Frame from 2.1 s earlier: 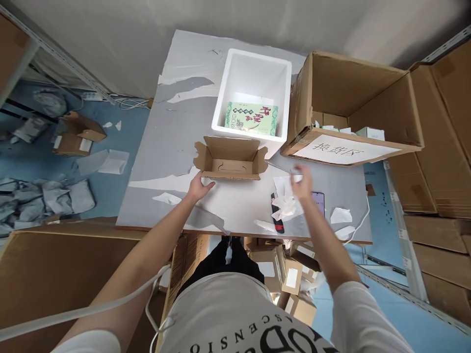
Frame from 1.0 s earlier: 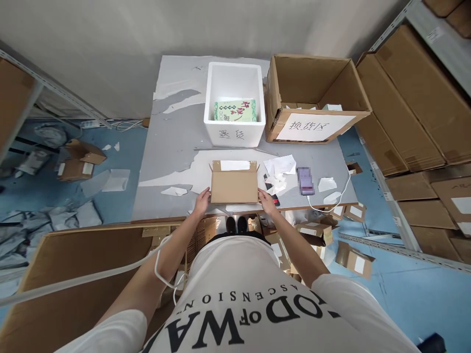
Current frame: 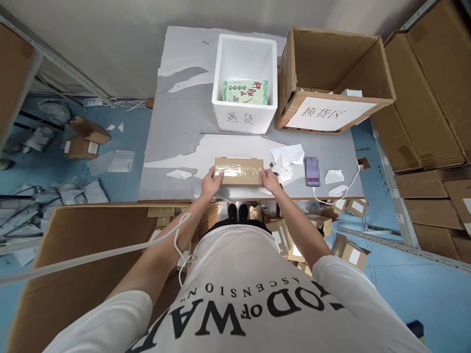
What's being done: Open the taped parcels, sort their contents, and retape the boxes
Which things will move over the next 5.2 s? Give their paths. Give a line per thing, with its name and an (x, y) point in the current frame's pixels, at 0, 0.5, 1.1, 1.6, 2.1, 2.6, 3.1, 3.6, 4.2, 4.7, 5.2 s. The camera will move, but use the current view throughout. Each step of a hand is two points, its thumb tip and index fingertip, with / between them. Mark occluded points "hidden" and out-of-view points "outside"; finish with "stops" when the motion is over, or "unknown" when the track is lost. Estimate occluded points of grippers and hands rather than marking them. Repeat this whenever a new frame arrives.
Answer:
red and black utility knife: (276, 180) (275, 178) (246, 167) (236, 170) (273, 172) (308, 170) (271, 166) (268, 158) (271, 160) stops
bunch of white paper scraps: (286, 161) (286, 161) (286, 161) (286, 161) (286, 161) (286, 161) (286, 161) (286, 161) (286, 160) (282, 180) (262, 202)
left hand: (222, 172)/(218, 171) (226, 176)/(228, 175) (225, 186)/(232, 179) (226, 186)/(233, 179) (226, 186)/(232, 179) (226, 187)/(234, 179) (228, 189)/(233, 179) (223, 181)/(223, 173) (227, 176)/(219, 171) (227, 178)/(219, 171) (231, 185)/(224, 176)
right hand: (260, 170)/(261, 175) (276, 189)/(279, 185) (261, 182)/(253, 166) (250, 173)/(233, 171) (283, 175)/(264, 171) (322, 189)/(314, 170) (273, 173)/(275, 167) (264, 172)/(268, 163) (281, 181)/(281, 155) (281, 193)/(277, 186) (258, 203)/(259, 198)

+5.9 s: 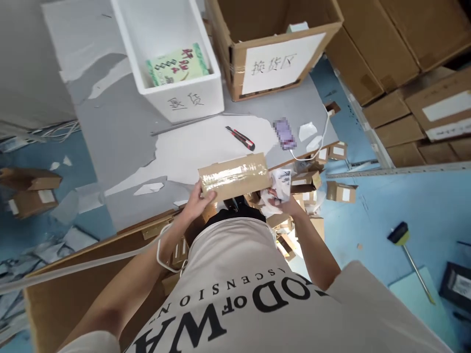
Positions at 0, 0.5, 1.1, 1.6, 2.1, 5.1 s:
bunch of white paper scraps: (277, 192) (329, 236) hidden hidden hidden hidden
taped parcel with white labels: hidden hidden hidden hidden (132, 291) (180, 254)
right hand: (269, 203)/(268, 194) (315, 235)/(321, 228) (299, 203)/(306, 192) (225, 168)/(220, 163) (166, 225)/(162, 227) (183, 244)/(179, 241)

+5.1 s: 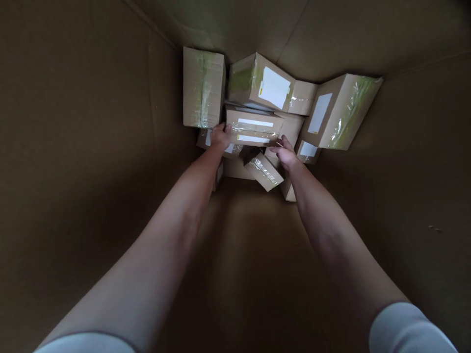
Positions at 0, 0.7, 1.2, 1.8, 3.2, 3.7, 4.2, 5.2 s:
taped parcel with white labels: (254, 128) (257, 126) (267, 126) hidden outside outside outside outside
left hand: (233, 124)/(231, 126) (225, 119)/(232, 123) (218, 116)/(234, 125) unknown
right hand: (270, 149)/(277, 133) (292, 130)/(287, 124) (318, 133)/(293, 133) unknown

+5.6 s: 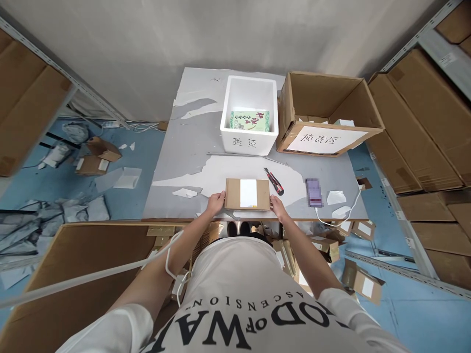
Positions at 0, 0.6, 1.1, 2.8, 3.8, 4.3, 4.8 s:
left hand: (226, 194)/(227, 199) (229, 207)/(229, 203) (229, 192)/(226, 202) (223, 194)/(225, 197) (228, 190)/(226, 200) (226, 190)/(226, 198) (242, 212)/(245, 200)

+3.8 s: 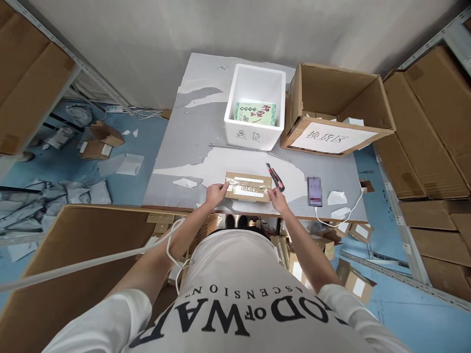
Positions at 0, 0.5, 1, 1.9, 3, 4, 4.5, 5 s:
red and black utility knife: (276, 177) (276, 177) (273, 173) (243, 184) (295, 194) (284, 207) (295, 215) (276, 203)
left hand: (228, 183)/(226, 193) (226, 183)/(226, 191) (241, 206)/(244, 195) (240, 210)/(244, 196) (238, 204)/(245, 195) (243, 199)/(244, 173) (244, 199)/(243, 172) (230, 177)/(232, 170)
right hand: (268, 189)/(271, 195) (272, 188)/(271, 193) (273, 182)/(275, 179) (251, 191)/(237, 185) (312, 202)/(291, 192) (285, 215)/(285, 201) (295, 222)/(298, 209) (276, 203)/(275, 202)

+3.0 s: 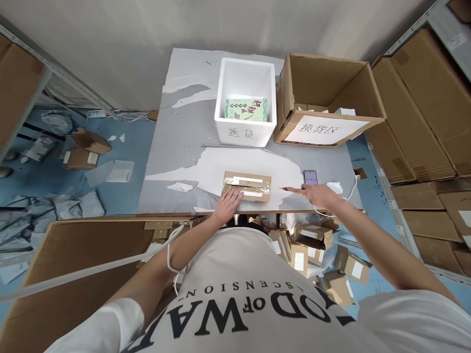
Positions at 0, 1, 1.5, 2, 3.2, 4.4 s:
red and black utility knife: (293, 189) (283, 203) (295, 210) (274, 200) (269, 168) (266, 165)
left hand: (237, 204)/(244, 195) (242, 199)/(240, 172) (243, 199)/(239, 172) (226, 177)/(228, 170) (230, 199)/(227, 196) (224, 191)/(218, 192)
right hand: (310, 196)/(288, 188) (285, 211)/(283, 197) (295, 217)/(297, 204) (274, 200)/(273, 198) (267, 171)/(269, 171) (265, 162)/(266, 165)

